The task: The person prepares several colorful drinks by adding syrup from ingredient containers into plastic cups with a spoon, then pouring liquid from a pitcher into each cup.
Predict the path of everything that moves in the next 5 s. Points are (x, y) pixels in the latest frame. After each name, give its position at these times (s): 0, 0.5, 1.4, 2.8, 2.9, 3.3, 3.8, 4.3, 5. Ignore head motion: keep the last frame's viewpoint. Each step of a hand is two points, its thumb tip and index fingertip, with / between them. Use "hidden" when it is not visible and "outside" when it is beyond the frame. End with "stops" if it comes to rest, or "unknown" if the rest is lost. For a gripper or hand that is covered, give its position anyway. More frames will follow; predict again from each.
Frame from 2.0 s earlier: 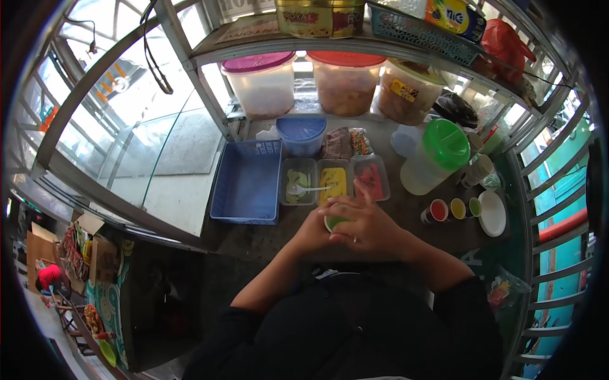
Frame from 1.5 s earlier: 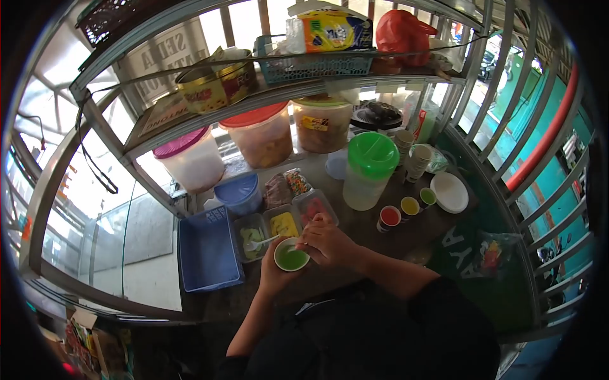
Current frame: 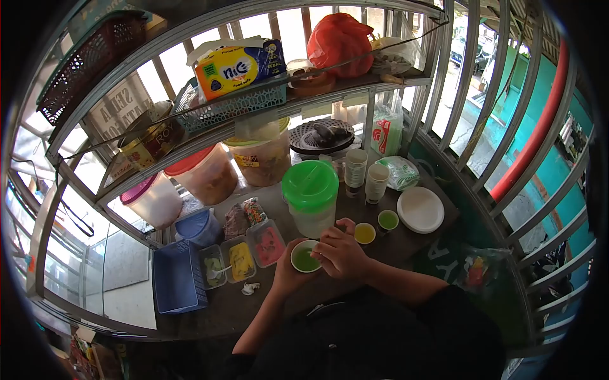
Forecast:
paper cup of green drink: (306, 257) (320, 251) (300, 257) (302, 258) (299, 260) (290, 255) stops
left hand: (322, 268)/(306, 241) (337, 260)/(318, 236) (317, 264)/(292, 242) (319, 265)/(294, 245) (317, 264)/(291, 245) (310, 257)/(283, 240) (313, 255)/(285, 238) stops
right hand: (313, 257)/(316, 255) (328, 255)/(332, 253) (303, 245)/(306, 244) (302, 241)/(305, 243) (298, 238)/(301, 241) (297, 247)/(298, 245) (300, 232)/(301, 232) (303, 238)/(303, 236) (298, 239)/(300, 238)

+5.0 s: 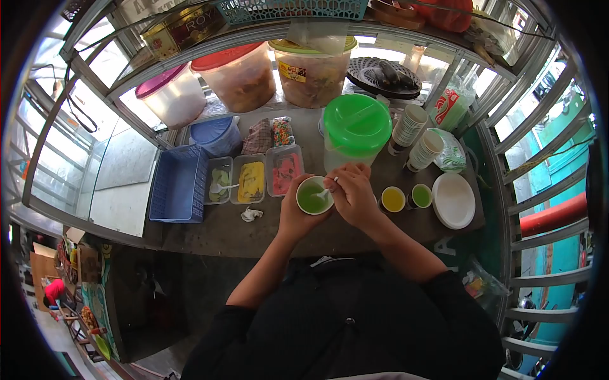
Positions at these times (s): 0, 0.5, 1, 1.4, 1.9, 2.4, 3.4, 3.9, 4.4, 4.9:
paper cup of green drink: (315, 196) (279, 203) (252, 216) (235, 221) (232, 220) (229, 217) (215, 211) (217, 212) (218, 211) (226, 216)
white plastic spoon: (326, 191) (278, 204) (250, 212) (231, 223) (236, 222) (248, 220) (234, 209) (214, 209) (236, 209) (219, 216)
left hand: (334, 206)/(312, 178) (297, 219)/(278, 183) (263, 232)/(252, 198) (247, 236)/(236, 204) (241, 233)/(227, 202) (238, 229)/(224, 200) (227, 225)/(211, 194) (226, 223)/(212, 195) (226, 222)/(214, 195) (234, 231)/(223, 198)
right hand: (326, 183)/(328, 182) (281, 198)/(283, 197) (248, 204)/(251, 201) (231, 215)/(232, 213) (241, 222)/(241, 221) (274, 215)/(263, 218) (256, 203)/(248, 207) (220, 215)/(224, 213) (259, 201)/(251, 207) (229, 227)/(228, 226)

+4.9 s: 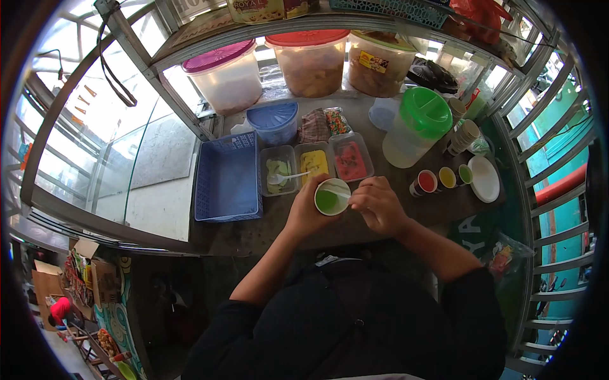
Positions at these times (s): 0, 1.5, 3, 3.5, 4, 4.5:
paper cup of green drink: (332, 198) (342, 208) (288, 212) (285, 220) (292, 218) (293, 216)
white plastic spoon: (342, 194) (346, 202) (292, 197) (296, 212) (303, 209) (302, 207)
left hand: (342, 212)/(328, 178) (351, 224)/(342, 191) (302, 222)/(285, 199) (299, 230)/(280, 208) stops
right hand: (356, 204)/(354, 203) (354, 195)/(353, 198) (305, 171)/(309, 164) (303, 176)/(304, 171) (303, 167)/(304, 164) (311, 169)/(312, 166)

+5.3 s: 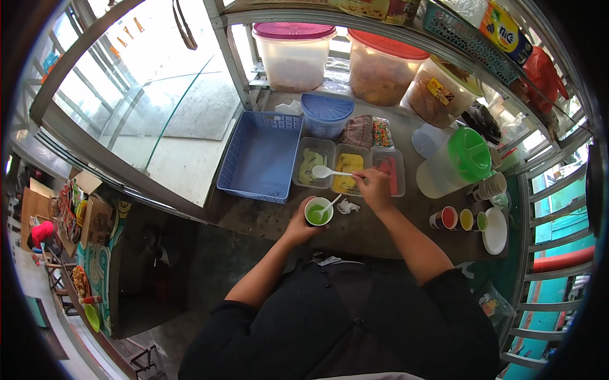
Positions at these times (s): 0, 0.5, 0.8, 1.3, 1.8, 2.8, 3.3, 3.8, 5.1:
paper cup of green drink: (319, 212) (334, 219) (352, 223) (391, 228) stops
white plastic spoon: (330, 204) (345, 212) (363, 215) (402, 223) (400, 218) (397, 225) stops
white plastic spoon: (334, 173) (322, 182) stops
clear pitcher with green lid: (455, 162) (455, 162) (455, 162) (454, 161) (453, 166) (429, 189) (424, 193) (424, 193) (427, 188)
left hand: (325, 227)/(315, 198) (342, 233)/(334, 207) (359, 236)/(351, 208) (397, 241)/(389, 213) (401, 237)/(388, 214) stops
right hand: (353, 178)/(355, 171) (481, 172)/(478, 168) (494, 159)/(490, 159) (486, 141)/(481, 139) (484, 152)/(486, 142) (454, 180)/(465, 154) (449, 186)/(458, 159) (449, 186)/(459, 158) (453, 179)/(462, 153)

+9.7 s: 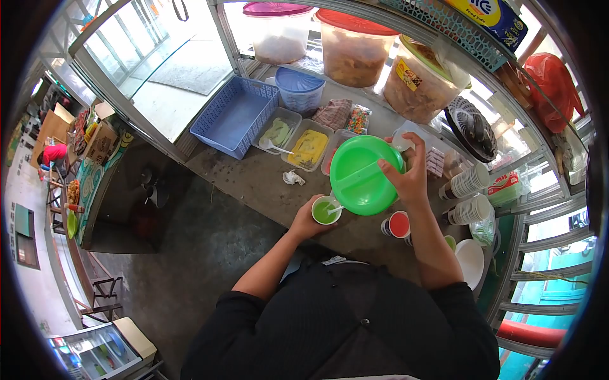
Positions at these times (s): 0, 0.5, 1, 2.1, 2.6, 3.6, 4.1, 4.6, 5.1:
clear pitcher with green lid: (367, 176) (366, 176) (367, 177) (368, 176) (369, 176) (367, 176) (381, 167) (421, 158) (424, 161)
right hand: (381, 162)/(401, 135) (380, 164)/(400, 135) (380, 164)/(401, 136) (382, 163)/(403, 136) (383, 163)/(403, 136) (381, 163)/(402, 136) (401, 149)/(420, 126) (454, 139)/(460, 130) (460, 145)/(463, 137)

